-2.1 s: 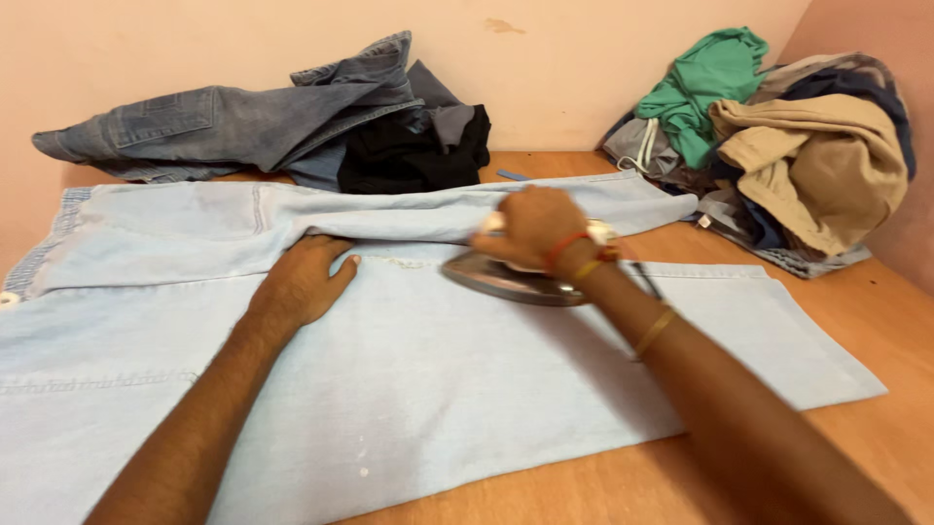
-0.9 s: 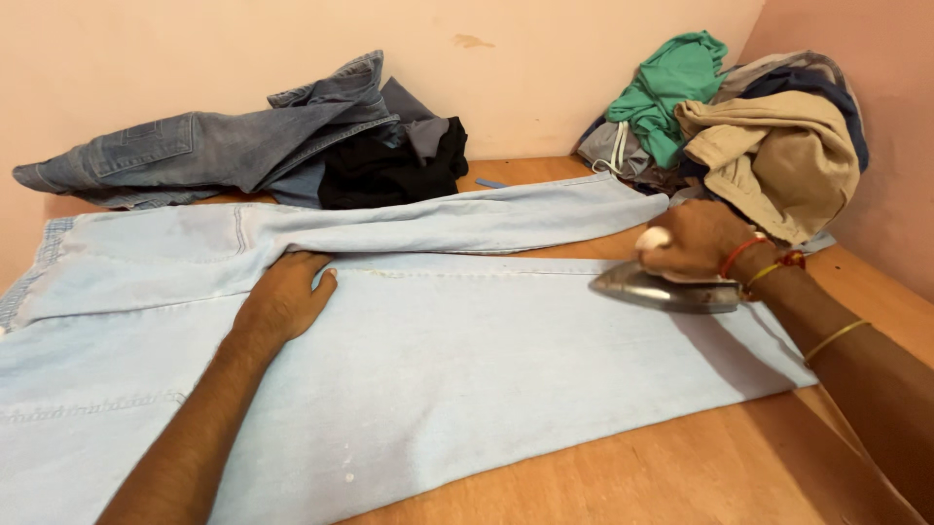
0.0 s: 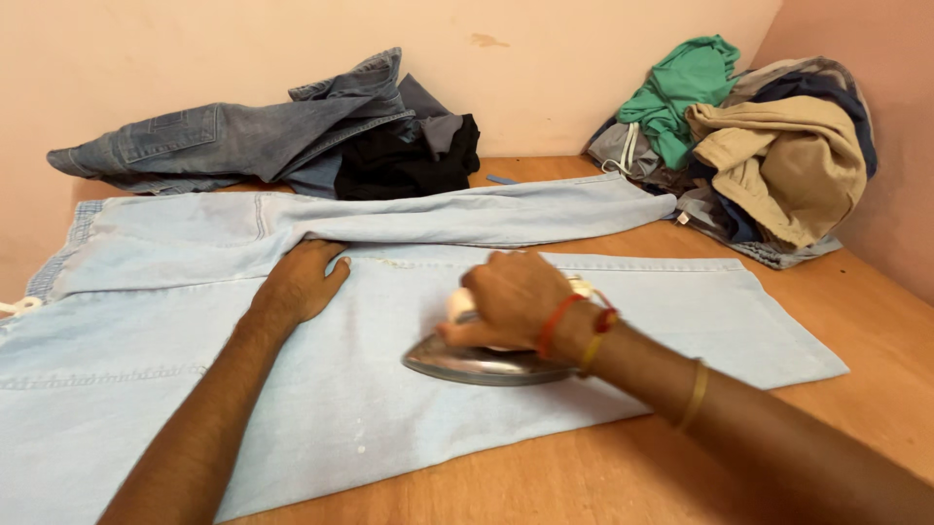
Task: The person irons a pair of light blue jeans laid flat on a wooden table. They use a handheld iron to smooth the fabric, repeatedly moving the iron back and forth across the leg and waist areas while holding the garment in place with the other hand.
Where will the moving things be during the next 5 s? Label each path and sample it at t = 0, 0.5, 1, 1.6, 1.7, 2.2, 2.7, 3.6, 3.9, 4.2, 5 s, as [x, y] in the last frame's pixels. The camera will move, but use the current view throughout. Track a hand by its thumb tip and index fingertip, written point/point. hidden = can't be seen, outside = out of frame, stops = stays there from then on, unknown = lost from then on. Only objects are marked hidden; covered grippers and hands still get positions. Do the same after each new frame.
steel clothes iron with white handle: [493, 353] [676, 311] [464, 334] [454, 399] [498, 406] [706, 349] [412, 415] [732, 366] [517, 405] [443, 415] [689, 385]
right hand: [444, 335]/[491, 304] [640, 285]/[664, 271] [416, 307]/[469, 292] [412, 375]/[463, 348] [460, 386]/[501, 359] [674, 336]/[686, 310] [349, 415]/[413, 368] [701, 351]/[712, 326] [476, 396]/[516, 367] [394, 404]/[453, 369] [655, 369]/[673, 342]

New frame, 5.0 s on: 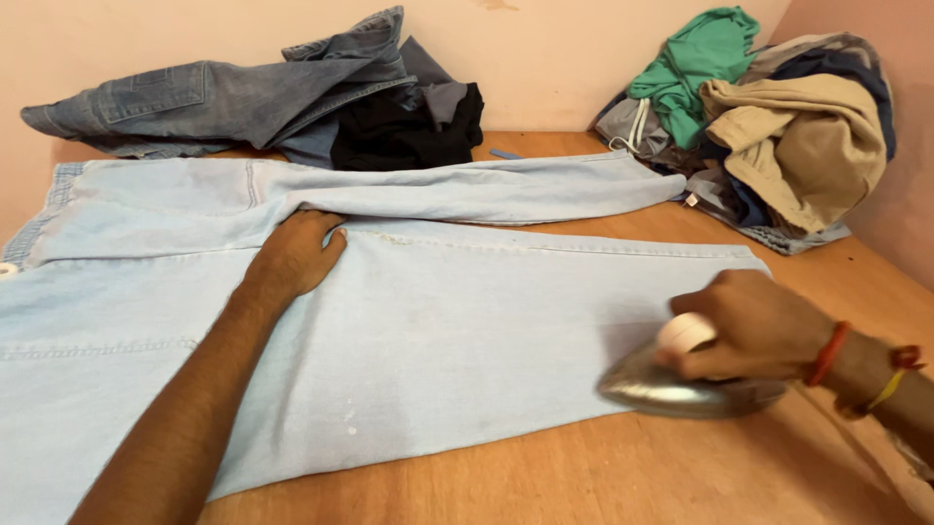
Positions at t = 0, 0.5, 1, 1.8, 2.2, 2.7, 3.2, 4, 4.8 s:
steel clothes iron with white handle: [693, 382] [399, 435] [655, 394] [507, 306] [465, 301] [443, 320] [413, 314] [692, 343] [480, 275]
right hand: [658, 364]/[679, 336] [332, 420]/[410, 379] [627, 380]/[631, 344] [459, 276]/[517, 260] [406, 265]/[462, 245] [398, 302]/[443, 274] [359, 274]/[414, 265] [666, 323]/[678, 298] [427, 243]/[474, 224]

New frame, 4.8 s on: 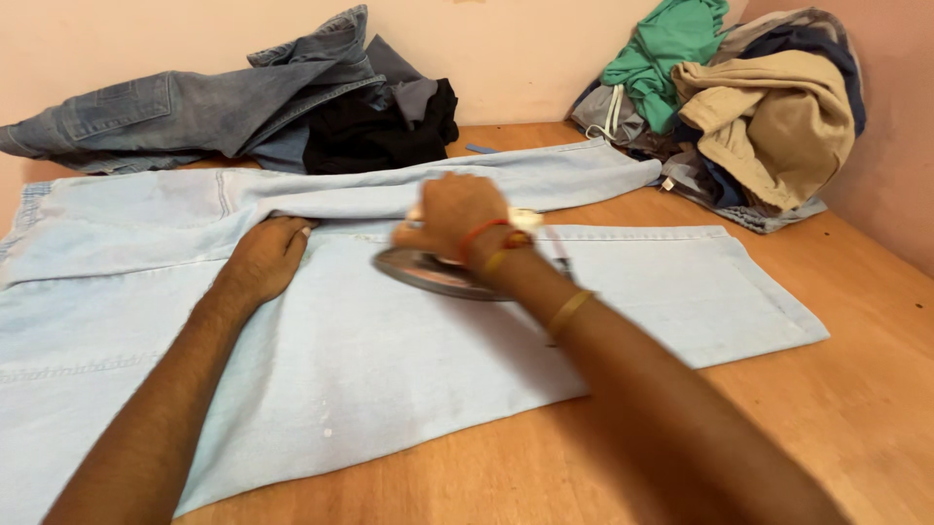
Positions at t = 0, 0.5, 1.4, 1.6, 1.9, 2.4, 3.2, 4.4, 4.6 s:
steel clothes iron with white handle: [452, 268] [681, 268] [387, 273] [447, 303] [609, 296] [602, 322] [554, 335] [618, 313] [391, 327]
right hand: [397, 239]/[445, 217] [653, 239]/[677, 228] [330, 237]/[374, 221] [390, 274]/[440, 253] [565, 264]/[594, 252] [572, 309]/[586, 280] [504, 330]/[545, 293] [602, 283]/[623, 254] [333, 304]/[383, 275]

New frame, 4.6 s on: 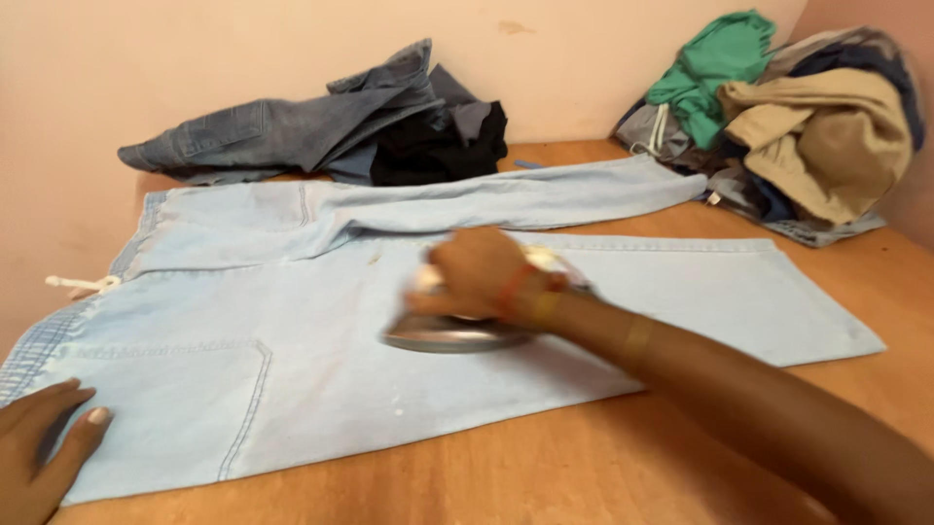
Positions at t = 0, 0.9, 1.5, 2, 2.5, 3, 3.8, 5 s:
steel clothes iron with white handle: [464, 324] [346, 372] [335, 349] [442, 307] [503, 357] [493, 295] [662, 300] [747, 303]
left hand: [105, 415]/[87, 396] [107, 412]/[76, 390] [84, 409]/[59, 394] [123, 411]/[92, 393] [352, 301]/[355, 284] [354, 306]/[356, 287] [354, 312]/[354, 294] [359, 306]/[356, 290]
right hand: [416, 299]/[457, 277] [282, 363]/[339, 323] [275, 318]/[321, 299] [384, 277]/[432, 261] [455, 339]/[496, 308] [446, 264]/[490, 250] [627, 261]/[660, 255] [712, 267]/[740, 262]

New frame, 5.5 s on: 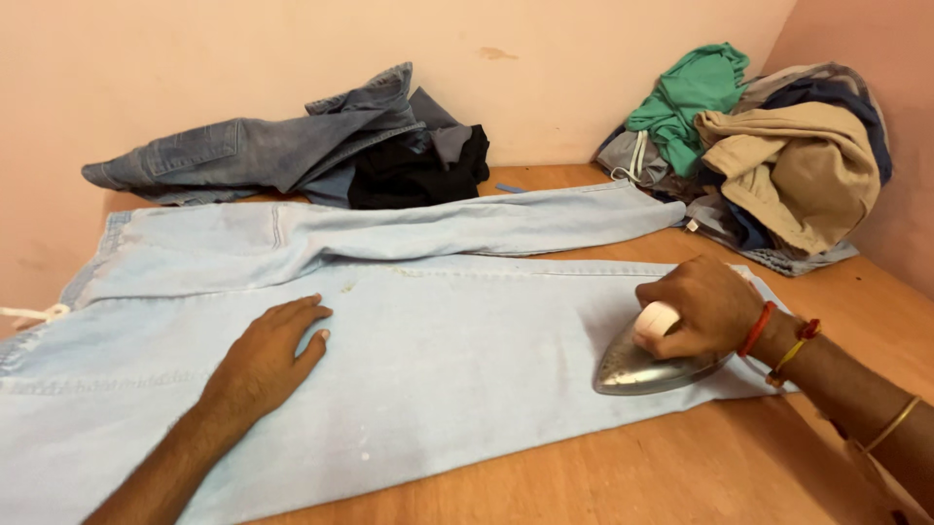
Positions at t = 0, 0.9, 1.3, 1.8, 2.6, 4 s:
steel clothes iron with white handle: [664, 359] [596, 313] [552, 334] [519, 308] [521, 312] [426, 355]
left hand: [321, 337]/[321, 316] [321, 333]/[319, 313] [318, 339]/[318, 318] [317, 336]/[315, 317] [319, 336]/[317, 317] [303, 325]/[306, 309]
right hand: [640, 337]/[655, 316] [559, 288]/[589, 274] [514, 309]/[544, 288] [478, 270]/[518, 262] [473, 272]/[519, 263] [388, 342]/[421, 309]

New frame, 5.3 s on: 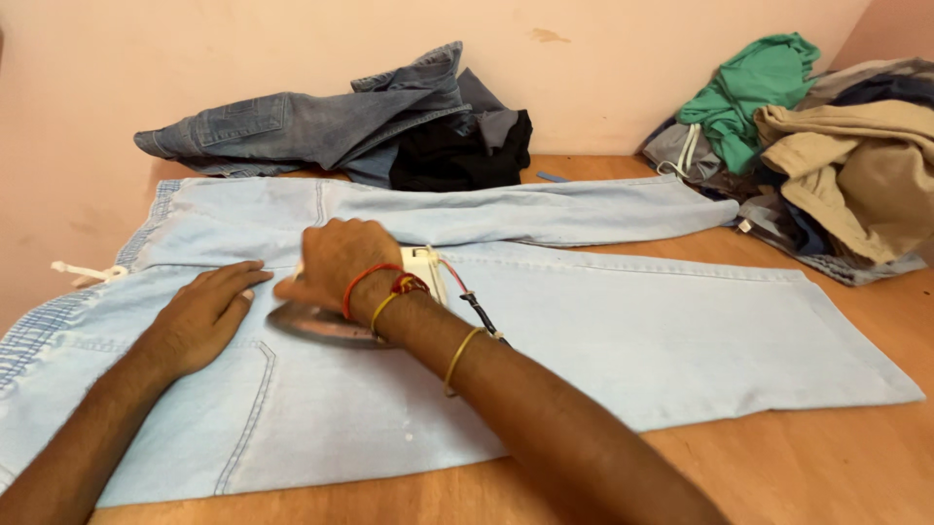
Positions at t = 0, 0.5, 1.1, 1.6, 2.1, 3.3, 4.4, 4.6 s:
steel clothes iron with white handle: [344, 316] [699, 369] outside outside stops
light blue jeans: [489, 292] [489, 292] [489, 292] [489, 292] [456, 347] [495, 335] [492, 329] [486, 327]
left hand: [249, 297]/[266, 274] [258, 294]/[270, 272] [264, 302]/[273, 277] [267, 337]/[255, 301] [246, 392]/[238, 334] [456, 284]/[459, 265] [419, 257]/[419, 248] [413, 250]/[410, 254]
right hand: [285, 285]/[331, 265] [666, 313]/[689, 281] outside outside [783, 374]/[784, 319] [684, 236]/[687, 236] [715, 209]/[717, 206] [714, 208]/[715, 207]

